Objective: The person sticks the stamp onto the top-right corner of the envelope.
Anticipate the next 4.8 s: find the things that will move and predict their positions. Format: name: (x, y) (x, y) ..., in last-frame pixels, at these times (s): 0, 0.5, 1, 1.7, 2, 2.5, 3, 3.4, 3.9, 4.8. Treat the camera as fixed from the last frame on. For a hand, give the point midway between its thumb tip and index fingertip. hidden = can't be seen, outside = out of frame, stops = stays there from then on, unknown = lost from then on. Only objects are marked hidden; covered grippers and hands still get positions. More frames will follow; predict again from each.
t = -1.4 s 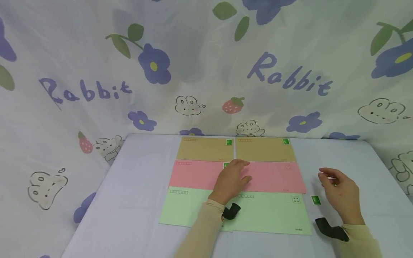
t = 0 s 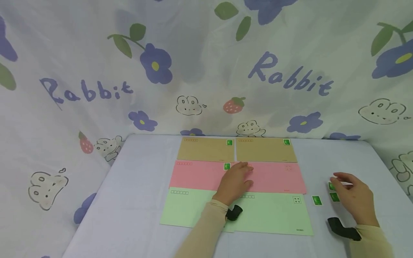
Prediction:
right hand: (330, 177) (334, 179) (331, 181) (329, 185) (330, 185) (331, 185) (333, 185) (336, 184) (340, 183) (335, 177)

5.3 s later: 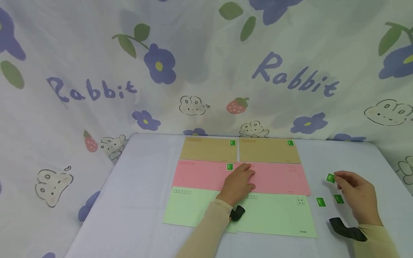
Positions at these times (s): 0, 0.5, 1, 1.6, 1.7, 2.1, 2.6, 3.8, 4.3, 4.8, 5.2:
green postage stamp: (331, 178) (320, 174) (312, 172) (304, 168) (303, 168) (299, 167) (297, 167) (295, 170) stops
right hand: (332, 177) (321, 172) (311, 168) (303, 164) (301, 163) (298, 161) (295, 162) (292, 165) stops

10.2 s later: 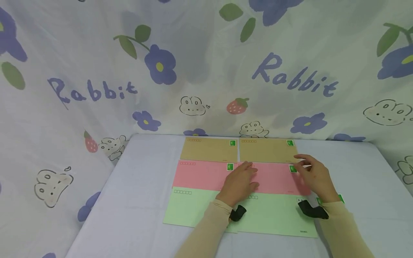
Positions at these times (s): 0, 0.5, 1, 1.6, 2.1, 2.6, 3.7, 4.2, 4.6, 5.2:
left hand: (251, 179) (251, 176) (250, 174) (246, 172) (238, 171) (223, 175) (205, 188) (200, 195) (196, 201) (195, 205)
right hand: (290, 160) (290, 160) (291, 159) (293, 159) (300, 161) (303, 166) (321, 180) (320, 187) (318, 189) (316, 191)

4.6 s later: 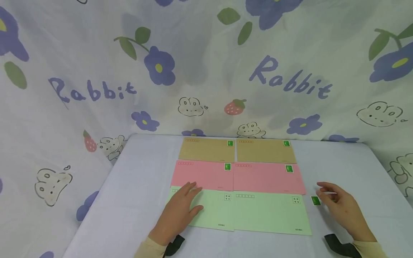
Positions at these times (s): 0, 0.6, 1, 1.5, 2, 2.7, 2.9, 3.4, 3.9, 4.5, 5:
right hand: (313, 189) (311, 191) (311, 194) (309, 197) (311, 199) (312, 198) (312, 198) (313, 198) (314, 195) (316, 193) (317, 192)

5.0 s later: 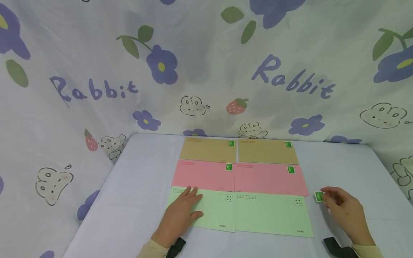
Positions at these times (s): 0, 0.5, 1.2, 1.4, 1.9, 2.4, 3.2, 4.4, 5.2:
green postage stamp: (319, 196) (319, 194) (310, 190) (306, 189) (296, 189) (286, 189) (270, 190) (255, 191) (244, 194)
right hand: (319, 193) (319, 191) (309, 187) (305, 186) (293, 186) (284, 186) (268, 187) (251, 189) (239, 192)

